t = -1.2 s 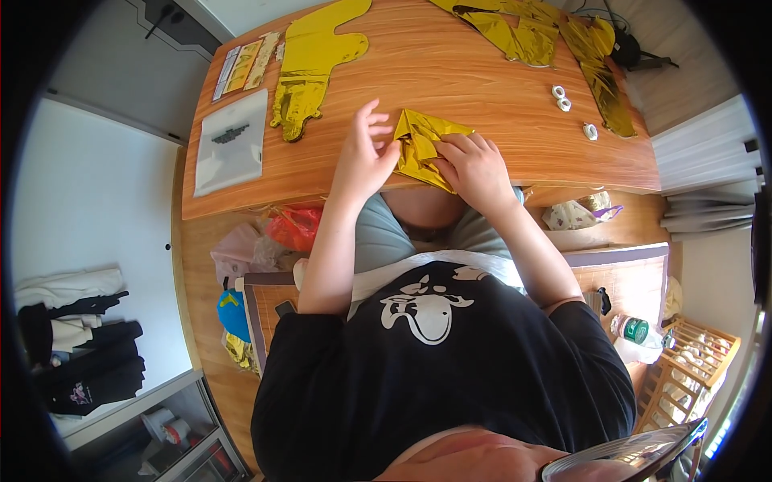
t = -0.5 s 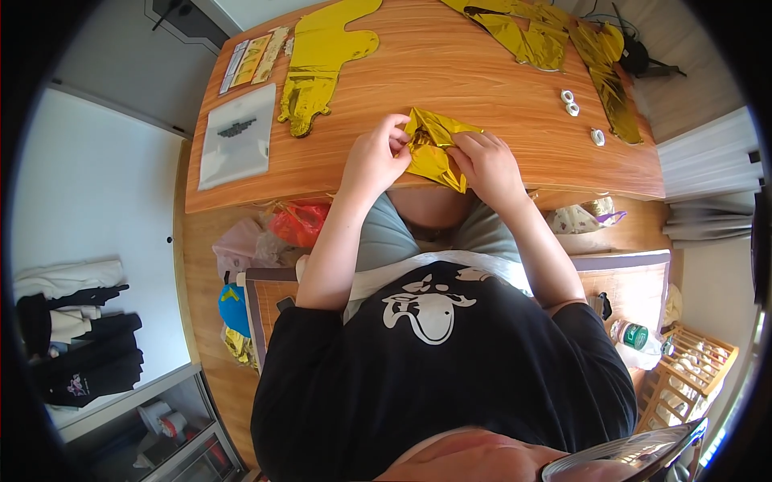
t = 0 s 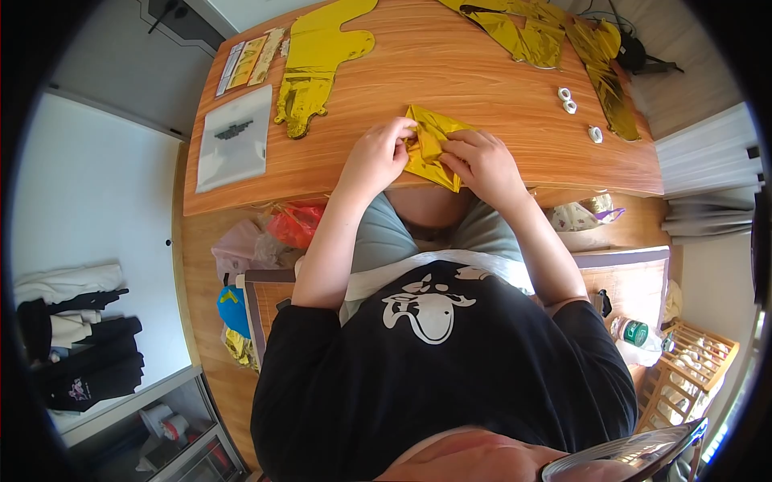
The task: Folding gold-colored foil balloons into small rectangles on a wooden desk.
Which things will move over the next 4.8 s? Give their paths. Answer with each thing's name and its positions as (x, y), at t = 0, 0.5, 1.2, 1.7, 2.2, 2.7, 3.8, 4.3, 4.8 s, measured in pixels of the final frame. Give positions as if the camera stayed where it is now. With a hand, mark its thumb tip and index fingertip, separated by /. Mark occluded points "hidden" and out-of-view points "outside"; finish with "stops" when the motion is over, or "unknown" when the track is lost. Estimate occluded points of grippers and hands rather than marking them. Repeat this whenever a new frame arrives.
left hand: (404, 147)/(409, 124) (393, 159)/(385, 137) (390, 183)/(388, 165) (390, 184)/(388, 166) (396, 183)/(392, 157) (402, 151)/(406, 129) (413, 158)/(415, 124) (413, 158)/(415, 125) (395, 143)/(389, 99)
right hand: (448, 155)/(449, 145) (423, 140)/(436, 136) (409, 150)/(399, 147) (415, 149)/(405, 148) (416, 152)/(405, 148) (429, 177)/(415, 161) (463, 183)/(463, 165) (450, 187)/(444, 155) (459, 188)/(442, 162)

